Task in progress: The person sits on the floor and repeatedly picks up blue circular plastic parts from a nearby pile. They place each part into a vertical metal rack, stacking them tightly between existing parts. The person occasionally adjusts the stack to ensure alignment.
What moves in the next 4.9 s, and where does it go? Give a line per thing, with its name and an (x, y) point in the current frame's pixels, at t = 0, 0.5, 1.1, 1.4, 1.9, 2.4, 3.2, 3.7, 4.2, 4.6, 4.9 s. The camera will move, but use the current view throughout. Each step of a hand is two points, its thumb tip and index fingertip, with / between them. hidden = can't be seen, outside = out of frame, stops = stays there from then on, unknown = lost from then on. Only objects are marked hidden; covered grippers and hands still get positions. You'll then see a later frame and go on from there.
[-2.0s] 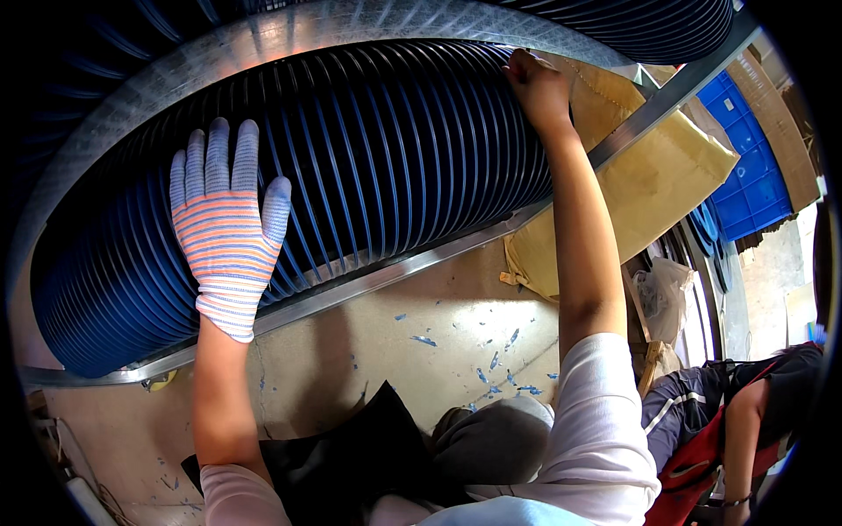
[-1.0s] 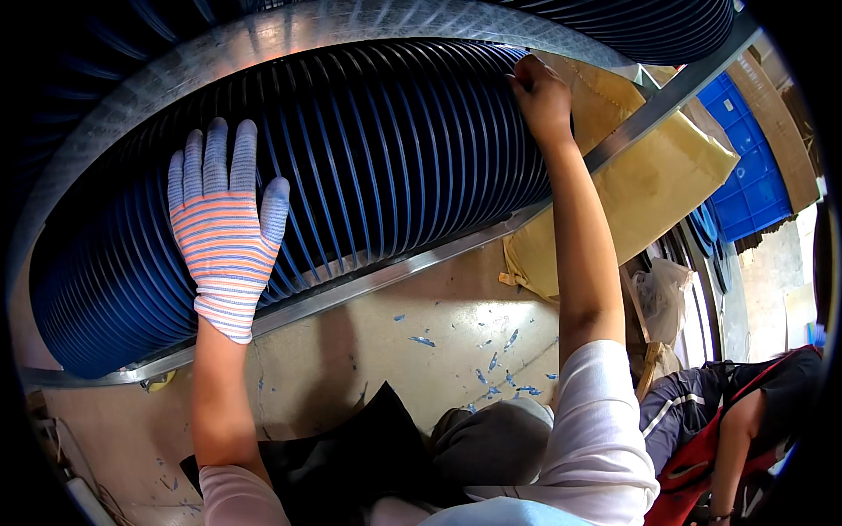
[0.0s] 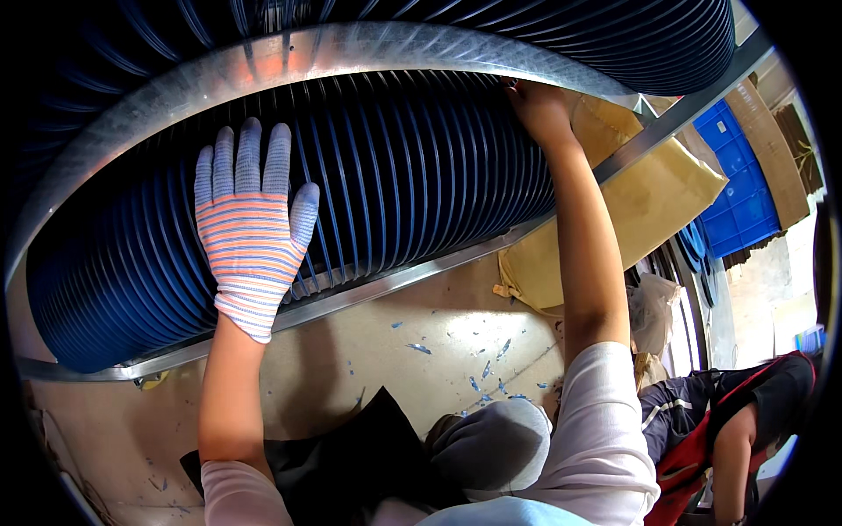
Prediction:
row of stacked blue plastic rings: (326, 193) (330, 188) (331, 186) (332, 184) (336, 184) (341, 181) (341, 180) (341, 181) (336, 181) (307, 192) (294, 194)
right hand: (503, 88)/(508, 81) (502, 86)/(509, 80) (507, 89)/(513, 77) (508, 88)/(511, 76) (507, 87)/(514, 79) (505, 90)/(513, 81) (507, 90)/(517, 83) (507, 92)/(515, 87) (506, 91)/(515, 88) (511, 96)/(513, 84) (463, 83)/(470, 68)

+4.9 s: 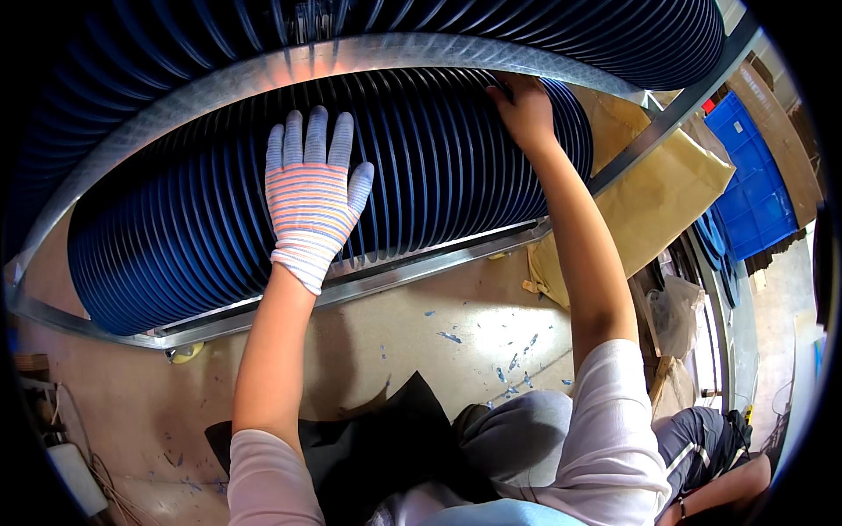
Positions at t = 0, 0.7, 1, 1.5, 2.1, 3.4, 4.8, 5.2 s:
row of stacked blue plastic rings: (345, 178) (334, 178) (337, 178) (334, 176) (336, 176) (332, 177) (311, 178) (307, 181)
right hand: (491, 87)/(498, 74) (482, 81)/(492, 77) (484, 81)/(486, 73) (487, 81)/(493, 78) (487, 83)/(494, 76) (490, 83)/(500, 77) (436, 93)/(442, 82) (435, 96)/(444, 92)

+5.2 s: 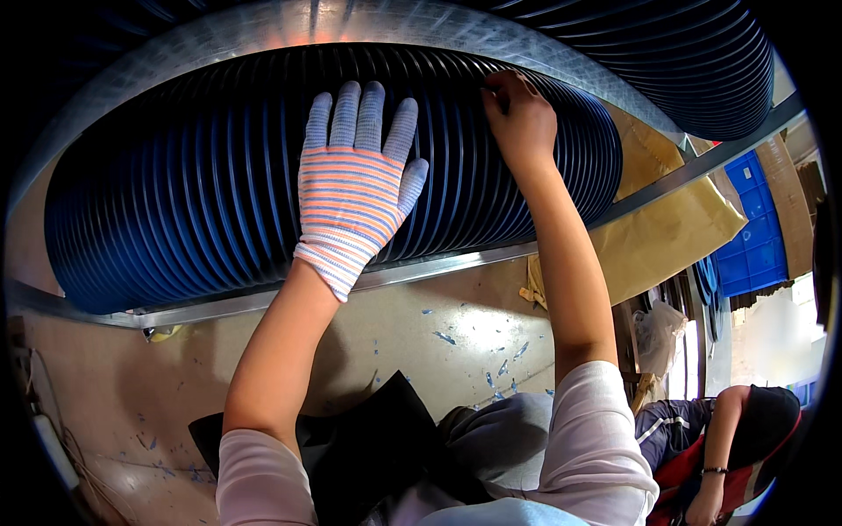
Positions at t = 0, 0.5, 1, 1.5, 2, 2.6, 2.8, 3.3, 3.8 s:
row of stacked blue plastic rings: (333, 159) (385, 162) (417, 164) (429, 160) (438, 157) (408, 162) (392, 161) (384, 162) (363, 162)
left hand: (411, 160)/(403, 103) (400, 155)/(397, 101) (400, 155)/(392, 101) (396, 153)/(387, 96) (399, 156)/(384, 96) (401, 152)/(399, 96) (394, 155)/(391, 100) (399, 153)/(394, 100) (406, 161)/(413, 108)
right hand: (485, 92)/(496, 89) (539, 152)/(551, 138) (544, 129)/(554, 129) (543, 114)/(547, 100) (542, 100)/(545, 84) (547, 104)/(546, 82) (539, 103)/(536, 83) (542, 104)/(541, 86) (524, 145)/(531, 106)

